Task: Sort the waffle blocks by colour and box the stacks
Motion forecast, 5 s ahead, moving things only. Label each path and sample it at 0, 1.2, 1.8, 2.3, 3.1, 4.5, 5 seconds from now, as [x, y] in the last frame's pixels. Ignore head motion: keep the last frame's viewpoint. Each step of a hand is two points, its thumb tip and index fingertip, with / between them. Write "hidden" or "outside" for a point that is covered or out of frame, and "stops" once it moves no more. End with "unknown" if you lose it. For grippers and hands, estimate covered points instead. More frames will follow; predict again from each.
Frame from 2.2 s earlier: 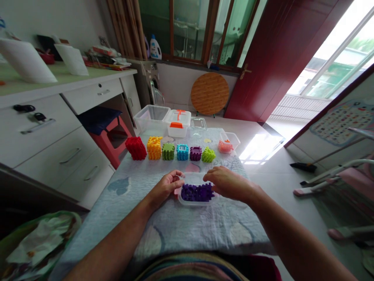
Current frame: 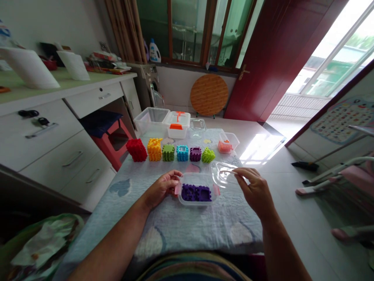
small clear box with pink latches: [196, 193] [193, 195] [196, 195] [196, 195] [195, 195] [240, 163] [237, 161]
small clear lid with handle: [226, 174] [194, 185] [196, 185] [196, 185] [196, 185] [240, 157] [238, 155]
left hand: [179, 184]/[182, 176] [183, 183]/[182, 178] [183, 185]/[181, 173] [184, 186]/[182, 170] [180, 183]/[183, 170] [178, 174]/[176, 168] [178, 175]/[177, 169]
right hand: [236, 175]/[231, 173] [204, 190]/[198, 189] [211, 194]/[215, 182] [211, 195]/[212, 187] [211, 194]/[211, 185] [250, 168]/[253, 172] [243, 161]/[247, 168]

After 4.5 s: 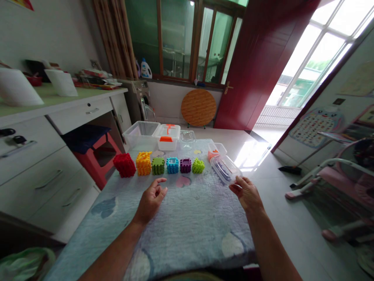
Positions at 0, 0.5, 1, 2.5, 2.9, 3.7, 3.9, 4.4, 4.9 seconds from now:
clear plastic tray: [188, 140] [188, 140] [188, 140] [188, 140] [188, 140] [190, 140] [191, 140] [193, 146] [171, 197]
clear plastic tray lid: [188, 137] [188, 137] [188, 137] [188, 137] [188, 137] [190, 137] [191, 137] [193, 143] [171, 193]
left hand: [168, 187]/[166, 181] [168, 189]/[167, 182] [168, 189]/[167, 183] [168, 188]/[168, 186] [163, 182]/[163, 181] [163, 180]/[163, 180] [163, 181]/[164, 180] [160, 179]/[161, 177] [149, 174]/[161, 172]
right hand: [236, 176]/[240, 180] [230, 169]/[235, 176] [237, 169]/[240, 173] [234, 154]/[235, 154] [197, 141]/[198, 142] unknown

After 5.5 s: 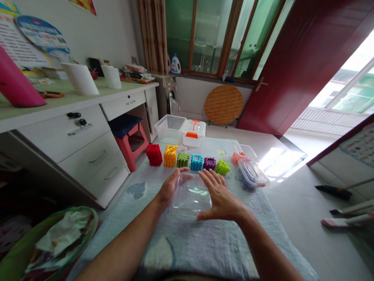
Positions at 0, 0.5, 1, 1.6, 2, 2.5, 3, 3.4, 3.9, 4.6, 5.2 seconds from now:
clear plastic tray lid: [192, 190] [193, 187] [244, 194] [238, 213] stops
left hand: [179, 168]/[188, 170] [177, 168]/[188, 169] [182, 181]/[187, 170] stops
right hand: [198, 215]/[199, 172] [197, 213]/[195, 169] [259, 188]/[234, 182] [252, 205]/[253, 198] [253, 193]/[252, 192] [250, 189]/[251, 193] [257, 183]/[258, 187] [256, 174]/[256, 173] [249, 171]/[251, 173] [253, 168]/[251, 169] [260, 168]/[256, 168]

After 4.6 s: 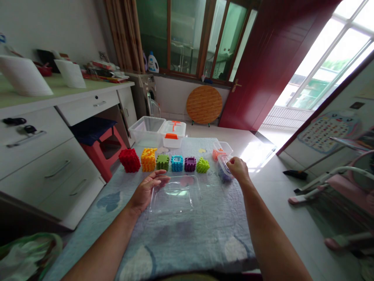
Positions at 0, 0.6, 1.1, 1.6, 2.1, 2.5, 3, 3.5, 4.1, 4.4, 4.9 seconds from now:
clear plastic tray: [175, 195] [175, 195] [173, 196] [174, 197] [173, 199] [174, 200] [171, 205] [173, 203] stops
lime green waffle block stack: [203, 163] [203, 163] [203, 163] [201, 164] [204, 161] [180, 195] [163, 203] stops
lime green waffle block stack: [202, 169] [202, 169] [202, 169] [202, 169] [202, 169] [202, 169] [202, 169] [201, 169] [199, 168] [200, 169] [185, 189]
right hand: [229, 163]/[228, 164] [234, 162]/[232, 162] [205, 171]/[204, 154] [204, 171]/[201, 154] [204, 169]/[201, 151] [183, 205]/[171, 187] [166, 212]/[160, 195] [181, 180]/[178, 170] [201, 174]/[197, 159] [202, 174]/[198, 164] [188, 199]/[179, 184]

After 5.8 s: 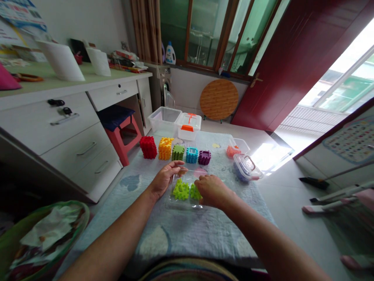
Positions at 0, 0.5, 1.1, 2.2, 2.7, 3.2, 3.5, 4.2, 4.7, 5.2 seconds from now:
clear plastic tray lid: [233, 204] [233, 204] [233, 204] [235, 205] [243, 179] [197, 184] [188, 191] [193, 183] [196, 188] [197, 189]
left hand: [182, 168]/[183, 164] [182, 168]/[183, 164] [182, 169]/[184, 165] [177, 172]/[177, 170] [177, 170]/[176, 168] [173, 162]/[178, 167] [178, 167]/[178, 168] [179, 165]/[180, 167] [181, 171]/[181, 168] [180, 171]/[182, 169]
right hand: [200, 199]/[198, 189] [193, 202]/[191, 191] [215, 188]/[211, 178] [247, 201]/[246, 204] [246, 189]/[243, 185] [205, 198]/[200, 198] [197, 207]/[195, 211] [204, 196]/[198, 193] [203, 208]/[197, 204] [205, 206]/[196, 198]

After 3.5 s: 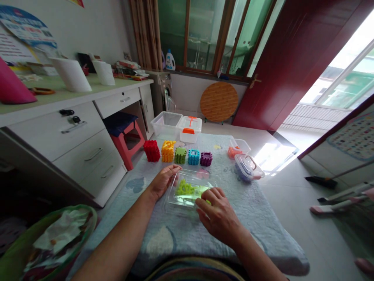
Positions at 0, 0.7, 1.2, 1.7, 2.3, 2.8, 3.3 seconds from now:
clear plastic tray: [191, 191] [193, 191] [195, 192] [196, 192] [196, 192] [196, 196] [197, 198]
clear plastic tray lid: [191, 190] [194, 183] [197, 187] [198, 188] [196, 188] [196, 192] [197, 194]
lime green waffle block stack: [200, 193] [200, 193] [200, 193] [200, 193] [200, 193] [205, 199] [206, 201]
right hand: [200, 206]/[198, 211] [206, 196]/[200, 193] [206, 207]/[200, 203] [208, 205]/[198, 197] [207, 173]/[204, 174] [208, 182]/[207, 181] [209, 185]/[210, 182]

